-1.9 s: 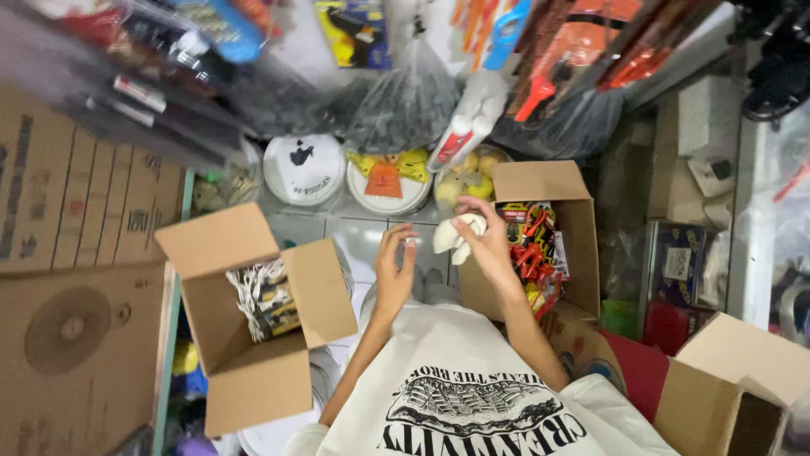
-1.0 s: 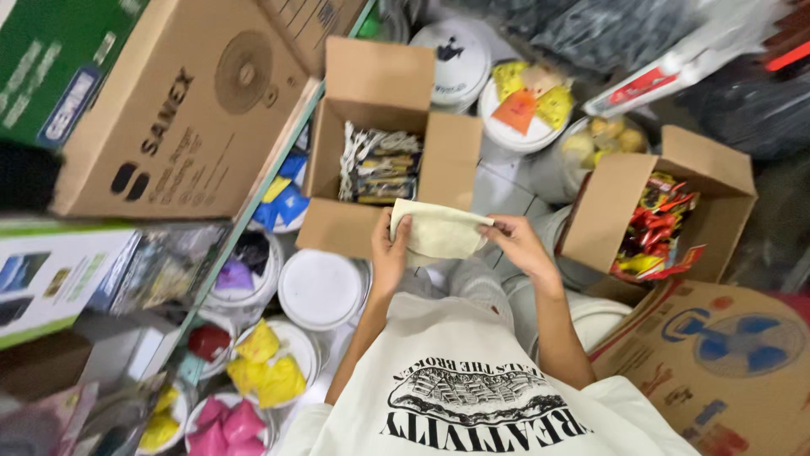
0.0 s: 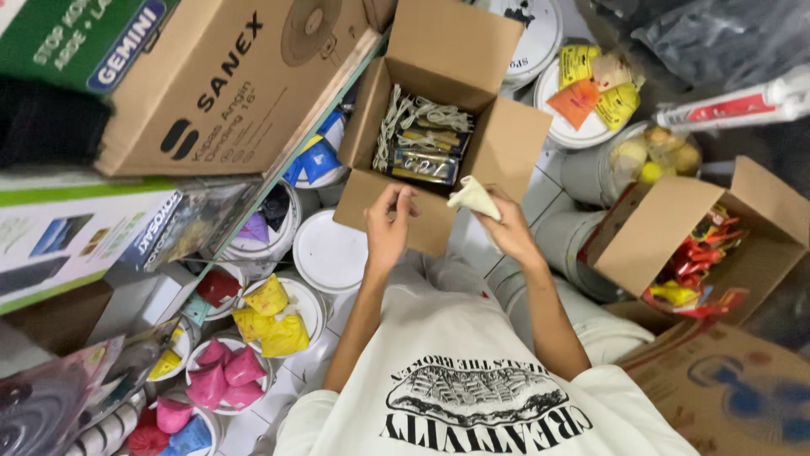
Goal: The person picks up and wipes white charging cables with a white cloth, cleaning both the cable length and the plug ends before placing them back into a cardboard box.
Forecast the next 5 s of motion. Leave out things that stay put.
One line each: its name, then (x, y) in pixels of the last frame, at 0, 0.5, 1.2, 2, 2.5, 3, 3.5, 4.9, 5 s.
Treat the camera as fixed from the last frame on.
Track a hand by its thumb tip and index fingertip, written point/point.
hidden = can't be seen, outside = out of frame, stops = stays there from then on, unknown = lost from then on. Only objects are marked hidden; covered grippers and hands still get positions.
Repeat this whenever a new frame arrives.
white cloth: (475, 198) (464, 104) (439, 98) (439, 121) (505, 114) (519, 137) (495, 181) (470, 179) (492, 171)
white bundled plug cable: hidden hidden (421, 115) (445, 111) (462, 116) (467, 139) (462, 162) (435, 188) (436, 191)
left hand: (408, 190)/(416, 194) (411, 120)/(417, 118) (417, 121)/(416, 108) (430, 125)/(439, 106) (451, 126)/(453, 115) (462, 143)/(473, 151) (459, 169)/(471, 166) (417, 153)/(446, 198) (412, 163)/(460, 185)
right hand: (477, 213)/(471, 201) (464, 118)/(464, 107) (443, 112)/(445, 96) (434, 128)/(443, 119) (499, 110)/(506, 111) (513, 134)/(518, 139) (486, 175)/(495, 182) (454, 177)/(476, 166) (478, 166)/(495, 172)

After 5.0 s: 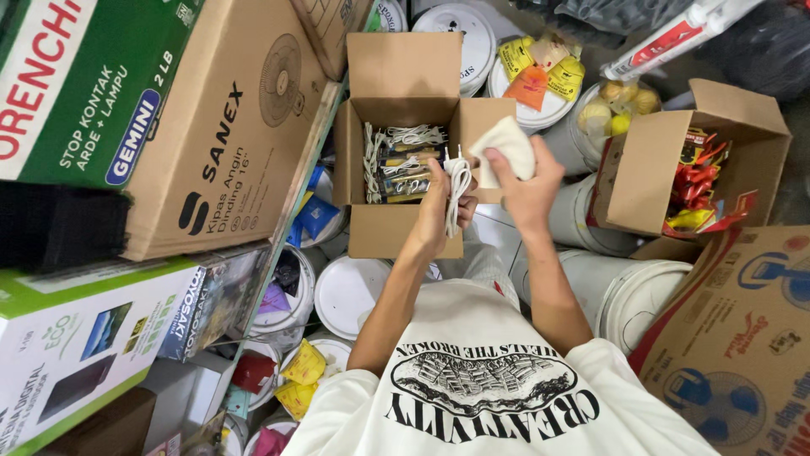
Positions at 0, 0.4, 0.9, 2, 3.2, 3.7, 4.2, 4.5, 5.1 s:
white cloth: (504, 149) (488, 165) (476, 192) (479, 199) (481, 196) (515, 162) (500, 213) (504, 217) (496, 197)
white bundled plug cable: (456, 187) (449, 188) (448, 187) (450, 188) (445, 174) (462, 189) (470, 183) (471, 191) (460, 183)
left hand: (426, 168)/(476, 175) (426, 160)/(458, 198) (437, 168)/(457, 158) (452, 194)/(462, 171) (452, 184)/(452, 164) (453, 185)/(463, 163) (464, 192)/(478, 175) (469, 195)/(473, 174) (460, 191)/(464, 169)
right hand: (490, 149)/(506, 150) (476, 168)/(489, 162) (458, 198)/(466, 180) (462, 210)/(462, 204) (468, 189)/(477, 177) (509, 157)/(517, 145) (497, 207)/(492, 213) (487, 221)/(483, 215) (484, 189)/(494, 187)

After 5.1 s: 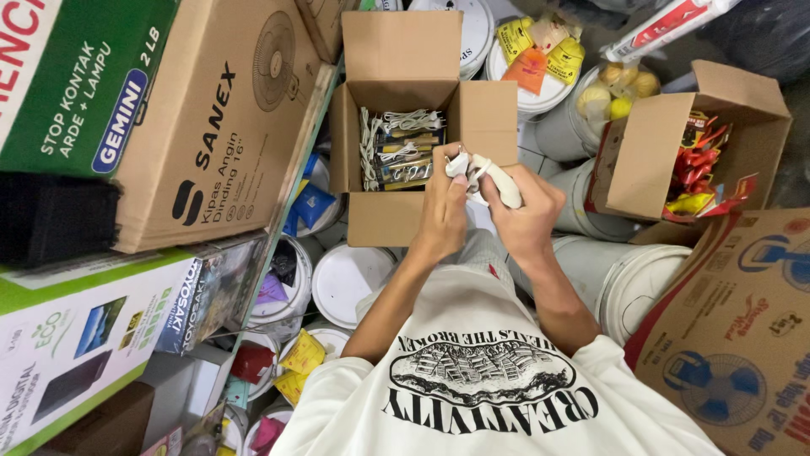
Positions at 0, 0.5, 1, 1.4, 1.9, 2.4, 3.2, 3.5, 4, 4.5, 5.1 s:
white cloth: (496, 181) (499, 205) (516, 195) (495, 204) (524, 152) (530, 156) (481, 211) (480, 212) (484, 207) (549, 150) (457, 220)
white bundled plug cable: (458, 166) (465, 177) (467, 175) (470, 176) (470, 184) (467, 182) (467, 196) (469, 184) (468, 189) (473, 184) (434, 173)
left hand: (458, 174)/(463, 152) (475, 180)/(469, 164) (483, 184)/(479, 167) (461, 209)/(475, 161) (477, 191)/(472, 164) (478, 193)/(472, 169) (462, 179)/(481, 183) (465, 180)/(480, 180) (456, 190)/(476, 175) (476, 200)/(486, 185) (433, 166)/(447, 167)
right hand: (484, 172)/(494, 170) (485, 206)/(477, 190) (522, 185)/(518, 182) (484, 211)/(490, 196) (515, 146)/(536, 167) (521, 142)/(530, 162) (463, 215)/(480, 202) (464, 213)/(484, 196) (464, 209)/(482, 179) (553, 133)/(571, 130) (469, 236)/(451, 221)

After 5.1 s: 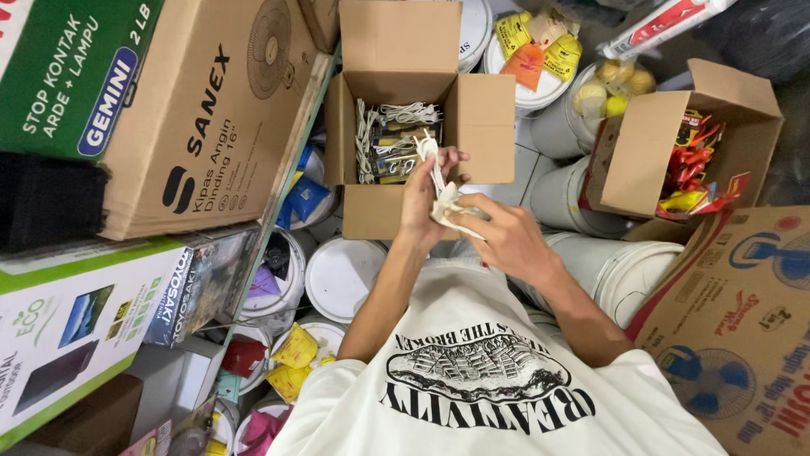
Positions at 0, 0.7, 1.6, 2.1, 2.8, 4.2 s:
white cloth: (456, 213) (461, 179) (442, 112) (448, 107) (519, 154) (648, 122)
white bundled plug cable: (433, 165) (397, 161) (389, 139) (387, 132) (467, 146) (534, 153)
white bundled plug cable: (394, 142) hidden (400, 146) (401, 118) (503, 129) (599, 134)
left hand: (431, 158)/(446, 159) (385, 147)/(395, 140) (386, 154)/(388, 149) (404, 132)/(389, 121) (491, 144)/(492, 137) (563, 166)/(559, 156)
right hand: (467, 229)/(450, 213) (461, 179)/(459, 168) (444, 109)/(447, 107) (450, 104)/(453, 102) (506, 144)/(522, 146) (641, 111)/(654, 116)

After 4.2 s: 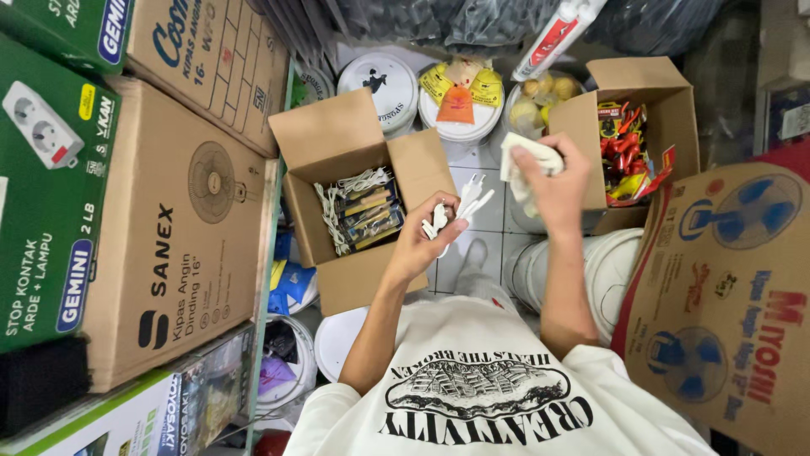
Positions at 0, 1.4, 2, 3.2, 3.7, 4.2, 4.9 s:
white cloth: (528, 162) (637, 96) (679, 48) (642, 56) (673, 61) (643, 99) (700, 41)
white bundled plug cable: (435, 222) (531, 130) (549, 116) (579, 50) (562, 34) (568, 28) outside
white bundled plug cable: (470, 200) (562, 96) (577, 84) (596, 35) (584, 22) (591, 16) outside
left hand: (465, 225)/(459, 217) (532, 136)/(556, 95) (568, 108)/(565, 84) (608, 46)/(601, 42) (601, 27)/(595, 22) (607, 14)/(604, 18) outside
right hand: (516, 155)/(531, 154) (621, 99)/(627, 78) (667, 55)/(675, 36) (634, 62)/(643, 34) (663, 71)/(672, 41) (648, 94)/(646, 84) (682, 23)/(686, 6)

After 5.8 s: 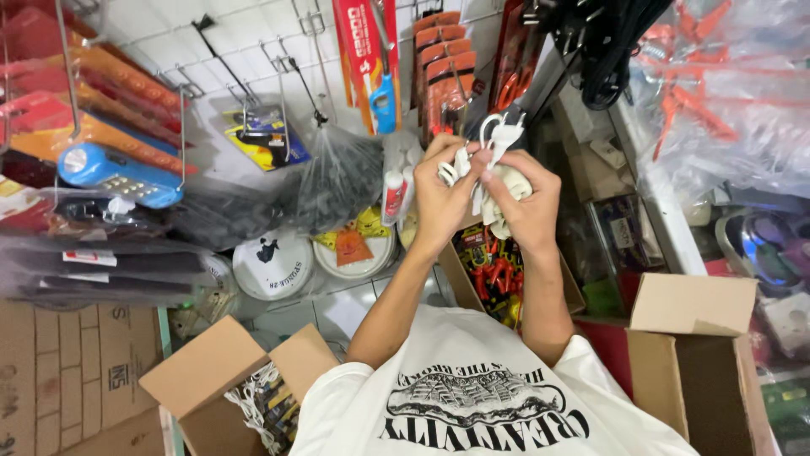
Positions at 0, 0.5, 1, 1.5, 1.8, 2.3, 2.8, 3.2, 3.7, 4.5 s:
white cloth: (505, 196) (540, 124) (524, 77) (483, 12) outside outside outside (473, 1) (480, 2) (528, 149)
white bundled plug cable: (452, 168) (485, 80) (461, 54) (442, 50) (440, 52) (435, 53) (460, 9) outside outside (502, 97)
white bundled plug cable: (495, 146) (554, 49) (532, 3) outside outside outside outside outside outside outside
left hand: (486, 156)/(481, 148) (531, 58)/(528, 52) (498, 38)/(484, 26) (470, 45)/(457, 27) (466, 48)/(456, 29) (461, 48)/(454, 33) (485, 0)/outside outside outside (491, 88)/(493, 65)
right hand: (485, 176)/(488, 159) (534, 85)/(536, 76) (515, 39)/(514, 35) outside outside outside outside outside outside (497, 144)/(524, 109)

